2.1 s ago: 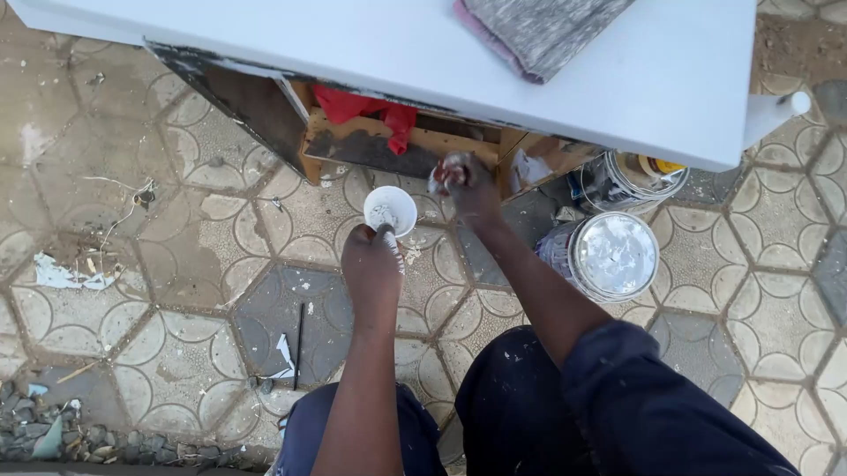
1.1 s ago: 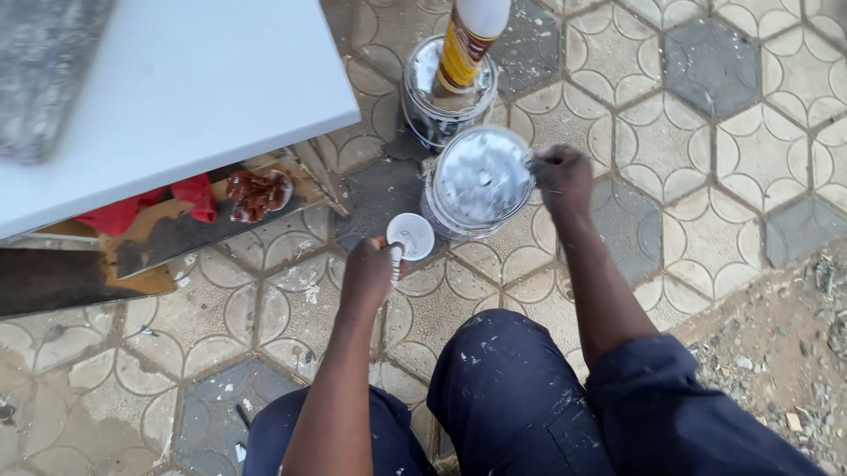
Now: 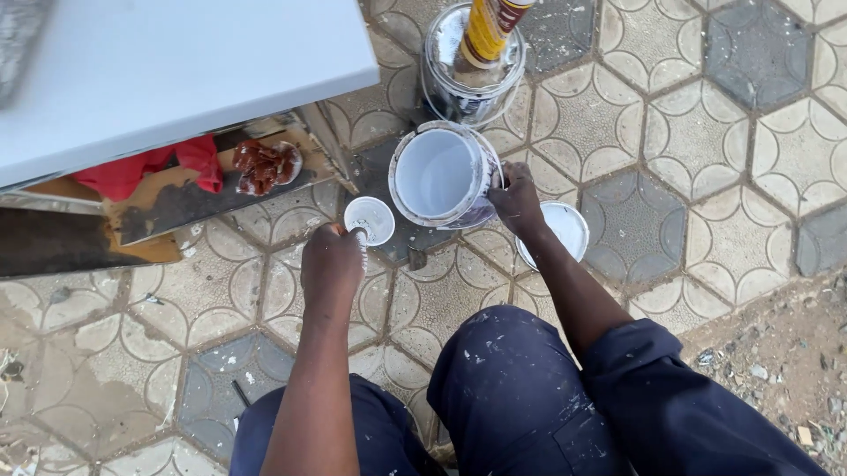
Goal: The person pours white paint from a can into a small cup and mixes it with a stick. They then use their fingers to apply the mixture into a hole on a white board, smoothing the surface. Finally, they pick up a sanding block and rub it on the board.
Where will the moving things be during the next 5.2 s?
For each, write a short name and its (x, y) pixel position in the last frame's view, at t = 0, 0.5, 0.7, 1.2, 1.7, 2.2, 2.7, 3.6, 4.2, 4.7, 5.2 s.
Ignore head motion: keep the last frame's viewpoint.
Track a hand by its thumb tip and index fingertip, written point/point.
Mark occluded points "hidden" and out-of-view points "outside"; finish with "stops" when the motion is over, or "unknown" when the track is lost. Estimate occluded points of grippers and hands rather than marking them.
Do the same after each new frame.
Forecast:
small white plastic cup: (369, 221) (364, 221) (381, 216) (436, 214) (444, 219) (449, 218) (450, 219) (414, 196) (402, 191) (450, 188) (434, 227)
purple paint can: (446, 176) (479, 193) (499, 214) (547, 176) (545, 169) (537, 170) (528, 176) (507, 189) (463, 191) stops
left hand: (361, 234)/(359, 247) (350, 237)/(351, 243) (368, 229)/(367, 236) (421, 219)/(419, 225) (429, 222)/(432, 227) (432, 219)/(435, 226) (435, 217)/(438, 228) (397, 210)/(401, 214) (398, 210)/(408, 224) (436, 201)/(437, 224) (413, 195)/(423, 196)
right hand: (494, 183)/(496, 183) (525, 206)/(532, 184) (550, 217)/(551, 186) (617, 200)/(647, 140) (612, 196)/(652, 133) (603, 200)/(620, 154) (602, 214)/(611, 161) (559, 223)/(569, 209) (520, 188)/(518, 185) (478, 179)/(473, 184) (462, 239)/(479, 251)

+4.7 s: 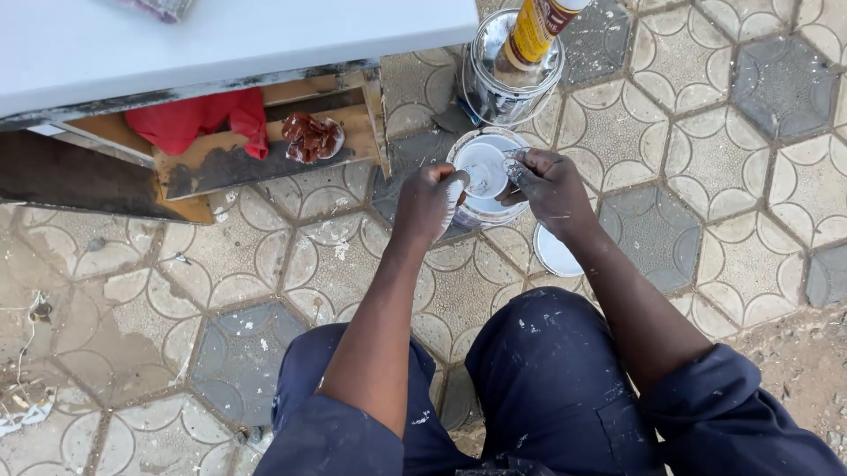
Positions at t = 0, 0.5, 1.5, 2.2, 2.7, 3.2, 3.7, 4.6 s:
small white plastic cup: (480, 169) (463, 203) hidden hidden hidden hidden hidden hidden
left hand: (468, 178)/(465, 200) (446, 170)/(454, 174) unknown
right hand: (506, 165)/(501, 169) (492, 210)/(506, 224) unknown

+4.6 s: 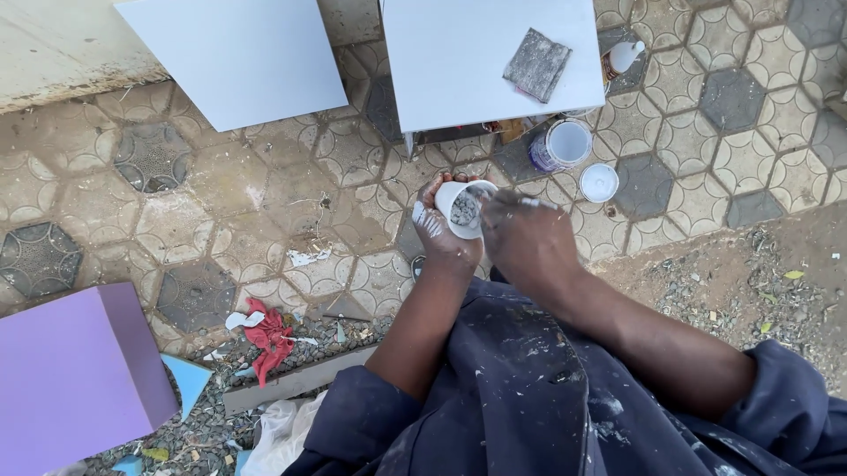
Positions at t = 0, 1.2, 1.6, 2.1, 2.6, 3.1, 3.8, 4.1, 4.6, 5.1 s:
small white plastic cup: (464, 208) (461, 211) (458, 204) (459, 209) (453, 206) (458, 170) (395, 60) (351, 18) outside (324, 5)
thin mixing stick: hidden (477, 206) (476, 204) (474, 202) (455, 210) (460, 155) (400, 62) (371, 18) outside hidden
left hand: (440, 182)/(447, 180) (434, 182)/(442, 181) (431, 177)/(440, 175) (429, 180)/(436, 179) (425, 178)/(432, 175) (435, 143)/(442, 143) (391, 24)/(395, 32) outside outside outside
right hand: (493, 229)/(490, 234) (487, 210)/(481, 216) (471, 232)/(473, 241) (491, 216)/(489, 220) (479, 214)/(475, 219) (481, 163)/(486, 171) (407, 61)/(423, 72) (346, 9)/(352, 22) outside outside

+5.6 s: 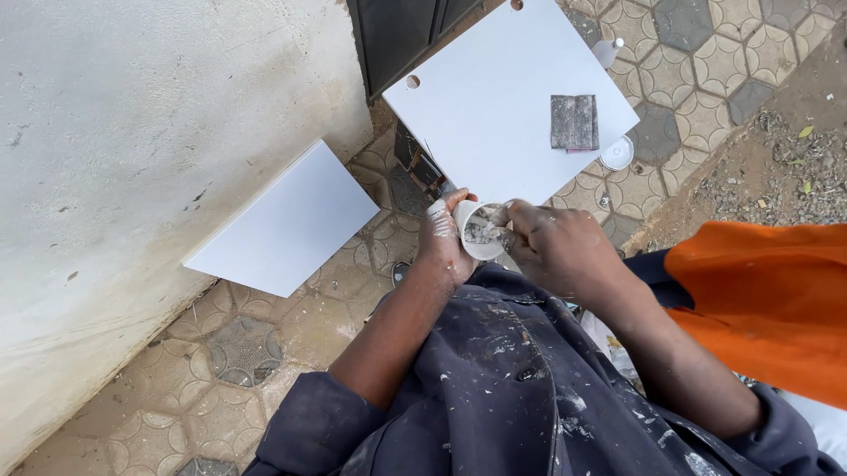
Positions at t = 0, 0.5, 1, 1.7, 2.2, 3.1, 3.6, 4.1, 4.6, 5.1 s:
small white plastic cup: (482, 230) (480, 220) (491, 167) (487, 113) (490, 132) (498, 132) (498, 128) (505, 132) (503, 126) (492, 114)
thin mixing stick: hidden hidden (502, 142) (498, 79) hidden hidden hidden hidden hidden hidden
left hand: (470, 194)/(472, 203) (478, 186)/(480, 194) (477, 131)/(484, 139) (484, 74)/(486, 84) (497, 98)/(499, 110) (499, 93)/(501, 104) (498, 92)/(501, 103) (506, 96)/(508, 107) (499, 91)/(501, 103) (488, 77)/(489, 89)
right hand: (512, 235)/(505, 231) (497, 221)/(509, 241) (516, 158)/(521, 165) (512, 93)/(502, 108) (510, 107)/(508, 124) (518, 108)/(521, 109) (517, 84)/(529, 90) (536, 94)/(545, 102) (508, 125)/(505, 132) (505, 96)/(507, 107)

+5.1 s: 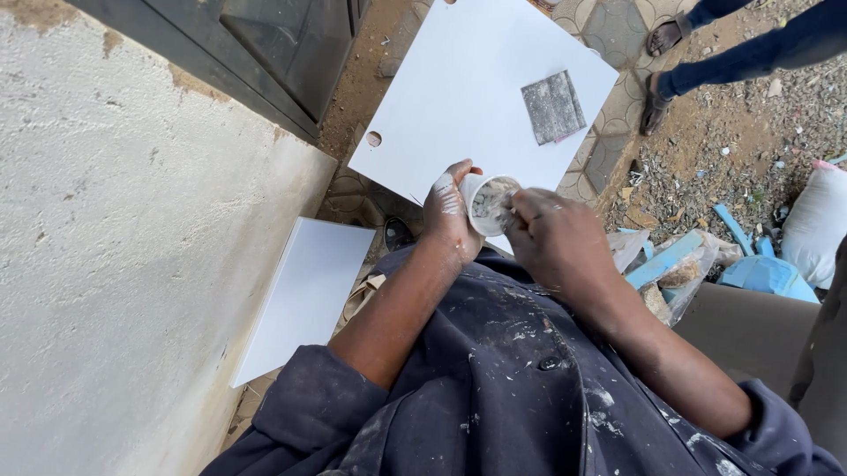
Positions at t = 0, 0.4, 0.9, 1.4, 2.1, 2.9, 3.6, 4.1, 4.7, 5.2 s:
small white plastic cup: (491, 205) (491, 202) (493, 203) (481, 194) (443, 186) (415, 241) (435, 249) (430, 249) (428, 225) (424, 228)
thin mixing stick: hidden hidden hidden hidden (454, 172) (419, 235) (438, 242) (432, 240) (433, 224) (429, 224)
left hand: (473, 166)/(478, 178) (476, 163)/(482, 174) (475, 166)/(481, 175) (461, 154)/(469, 165) (415, 154)/(422, 163) (391, 219)/(400, 222) (410, 231)/(420, 235) (402, 234)/(412, 236) (406, 197)/(416, 208) (404, 196)/(414, 210)
right hand: (512, 219)/(516, 225) (509, 205)/(523, 220) (510, 212)/(513, 215) (505, 201)/(518, 205) (471, 188)/(480, 192) (448, 198)/(451, 194) (428, 188)/(429, 189) (434, 209)/(437, 210) (445, 216)/(443, 215) (450, 225)/(451, 228)

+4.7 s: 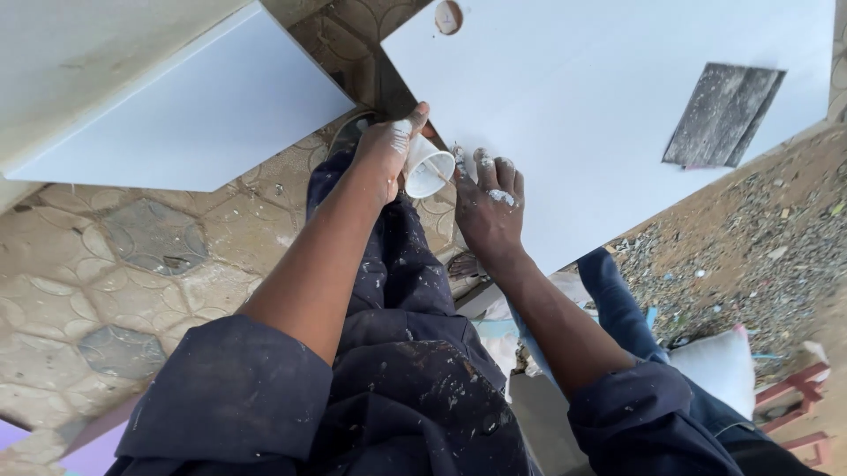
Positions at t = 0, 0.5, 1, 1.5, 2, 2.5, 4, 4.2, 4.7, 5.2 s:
small white plastic cup: (429, 169) (422, 170) (420, 158) (417, 154) (404, 169) (411, 191) (498, 234) (497, 239) (486, 248) (490, 253)
thin mixing stick: (437, 172) (432, 169) (432, 160) (430, 155) (420, 172) hidden (515, 219) (515, 225) (500, 230) (506, 238)
left hand: (431, 108)/(431, 132) (429, 104)/(425, 133) (428, 90)/(422, 121) (428, 82)/(424, 116) (389, 115)/(404, 140) (407, 146)/(414, 164) (465, 197)/(484, 205) (462, 206)/(483, 211) (448, 220)/(467, 224) (446, 225)/(468, 228)
right hand: (460, 175)/(458, 171) (456, 190)/(454, 193) (445, 189)/(439, 183) (452, 195)/(449, 194) (398, 186)/(396, 193) (400, 204)/(394, 208) (516, 272)/(535, 278) (502, 264)/(526, 279) (509, 258)/(513, 268) (501, 279)/(514, 289)

